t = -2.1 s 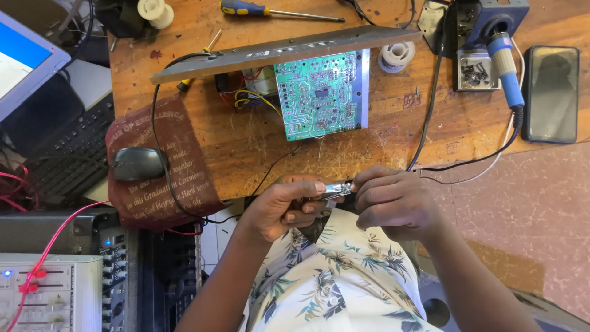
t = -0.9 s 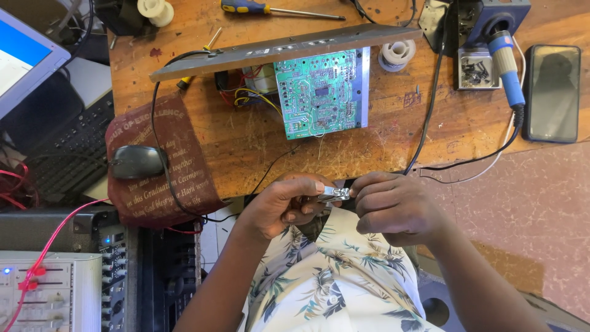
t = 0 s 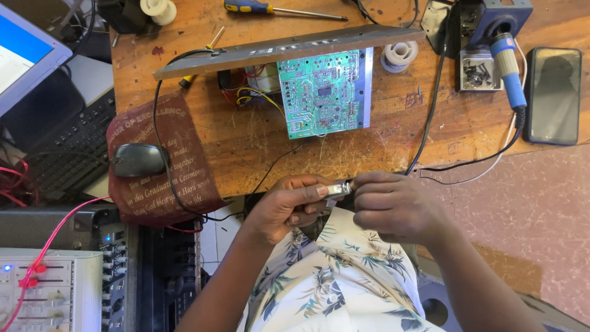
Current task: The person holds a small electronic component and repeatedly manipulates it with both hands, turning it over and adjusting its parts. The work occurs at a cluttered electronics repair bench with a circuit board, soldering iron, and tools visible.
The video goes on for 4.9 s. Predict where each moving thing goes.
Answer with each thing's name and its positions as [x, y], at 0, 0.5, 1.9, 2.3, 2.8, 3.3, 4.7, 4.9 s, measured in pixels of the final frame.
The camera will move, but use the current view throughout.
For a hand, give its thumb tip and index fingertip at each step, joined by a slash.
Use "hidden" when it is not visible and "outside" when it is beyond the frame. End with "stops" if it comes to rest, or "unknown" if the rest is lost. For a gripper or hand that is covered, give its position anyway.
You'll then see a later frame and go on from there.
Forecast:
silver metal nail clipper: [335, 190] [338, 198] [336, 198] [334, 192] [342, 199] [344, 198] [336, 191] [335, 191]
left hand: [322, 189]/[336, 188] [325, 195]/[345, 197] [327, 197]/[338, 198] [323, 189]/[337, 193] [329, 195]/[348, 200] [330, 194]/[349, 199] [330, 187]/[340, 193] [331, 185]/[337, 192]
right hand: [358, 210]/[357, 224] [371, 221]/[366, 244] [362, 224]/[363, 241] [391, 213]/[388, 236] [406, 180]/[412, 202] [391, 189]/[402, 204] [370, 189]/[359, 211] [363, 195]/[355, 214]

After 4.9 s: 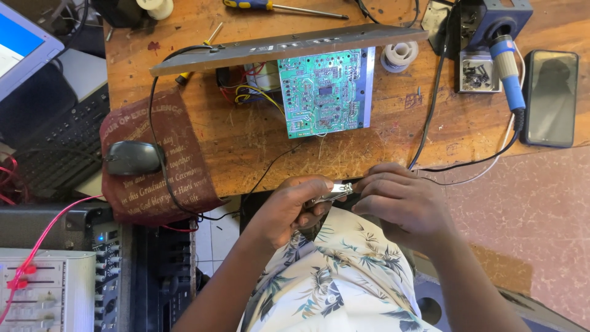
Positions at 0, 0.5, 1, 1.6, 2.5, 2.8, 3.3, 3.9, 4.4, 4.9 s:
silver metal nail clipper: [335, 192] [337, 193] [335, 191] [334, 190] [334, 188] [332, 190] [334, 190] [331, 187] [332, 177] [330, 175]
left hand: [331, 186]/[337, 192] [331, 189]/[342, 194] [327, 189]/[339, 193] [324, 187]/[337, 193] [327, 186]/[335, 188] [323, 189]/[332, 189] [326, 192]/[337, 195] [331, 191]/[339, 189] [324, 180]/[333, 181] [323, 175]/[329, 188]
right hand: [364, 196]/[355, 215] [371, 207]/[353, 215] [373, 206]/[349, 214] [368, 205]/[345, 213] [365, 209]/[345, 209] [369, 208]/[341, 209] [372, 207]/[345, 207] [371, 210]/[340, 208] [371, 202]/[340, 202] [371, 200]/[339, 202]

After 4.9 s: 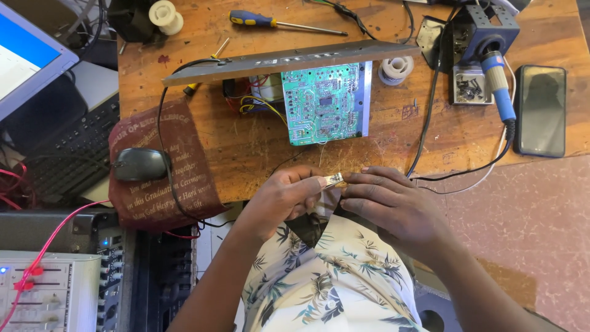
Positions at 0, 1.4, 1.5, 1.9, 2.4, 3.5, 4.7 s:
silver metal nail clipper: [330, 180] [328, 183] [329, 185] [332, 192] [337, 197] [347, 205] [355, 206]
left hand: [323, 179]/[329, 192] [321, 181]/[321, 195] [319, 182]/[323, 195] [321, 186]/[335, 192] [324, 189]/[340, 198] [337, 195]/[349, 207] [346, 205]/[360, 207]
right hand: [369, 204]/[338, 205] [372, 209]/[344, 216] [373, 208]/[346, 218] [359, 210]/[355, 225] [366, 201]/[366, 224] [376, 199]/[377, 230] [387, 195]/[394, 217]

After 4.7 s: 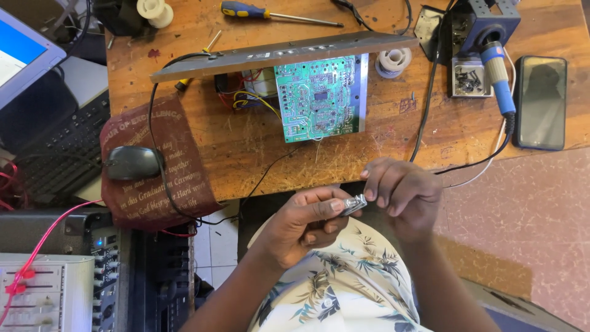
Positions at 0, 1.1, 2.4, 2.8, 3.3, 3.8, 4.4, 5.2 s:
silver metal nail clipper: [351, 205] [356, 213] stops
left hand: [341, 204]/[356, 206] [347, 206]/[357, 213] [342, 203]/[358, 212] [347, 214]/[363, 213] [347, 215]/[364, 211] [347, 212]/[360, 208] stops
right hand: [383, 193]/[391, 216] [395, 188]/[403, 213] [398, 187]/[404, 218] [394, 200]/[401, 226] [393, 207]/[398, 235] [402, 203]/[393, 231] [402, 185]/[412, 203] [389, 178]/[400, 210]

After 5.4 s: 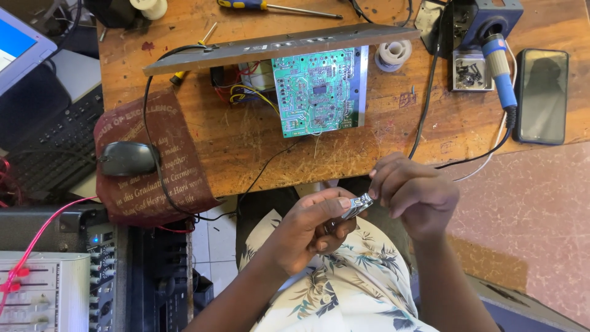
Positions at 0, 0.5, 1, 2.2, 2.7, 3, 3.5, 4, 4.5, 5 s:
right hand: [388, 183]/[392, 217] [393, 191]/[383, 227] [383, 194]/[383, 228] [397, 175]/[410, 183] [391, 173]/[408, 184] [396, 177]/[409, 194] [398, 186]/[408, 211] [404, 186]/[411, 210] [400, 187]/[409, 211] [395, 181]/[407, 207]

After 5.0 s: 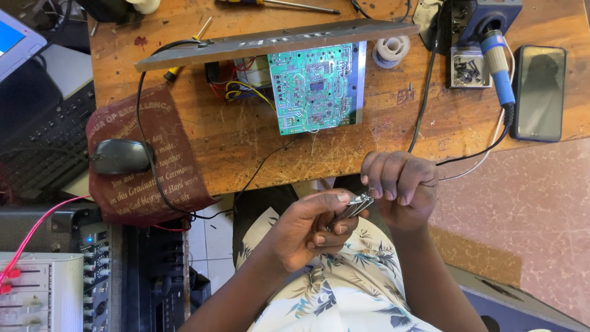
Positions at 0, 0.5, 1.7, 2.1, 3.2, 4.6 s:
silver metal nail clipper: [356, 205] [351, 201] [340, 190] [338, 194] [340, 195] [331, 194]
left hand: [347, 199]/[362, 208] [341, 197]/[358, 204] [331, 190]/[347, 198] [330, 192]/[347, 202] [329, 192]/[344, 206] [323, 195]/[334, 192]
right hand: [393, 179]/[404, 205] [388, 177]/[396, 206] [370, 166]/[380, 174] [381, 176]/[402, 162] [369, 193]/[369, 201] [358, 205]/[370, 220]

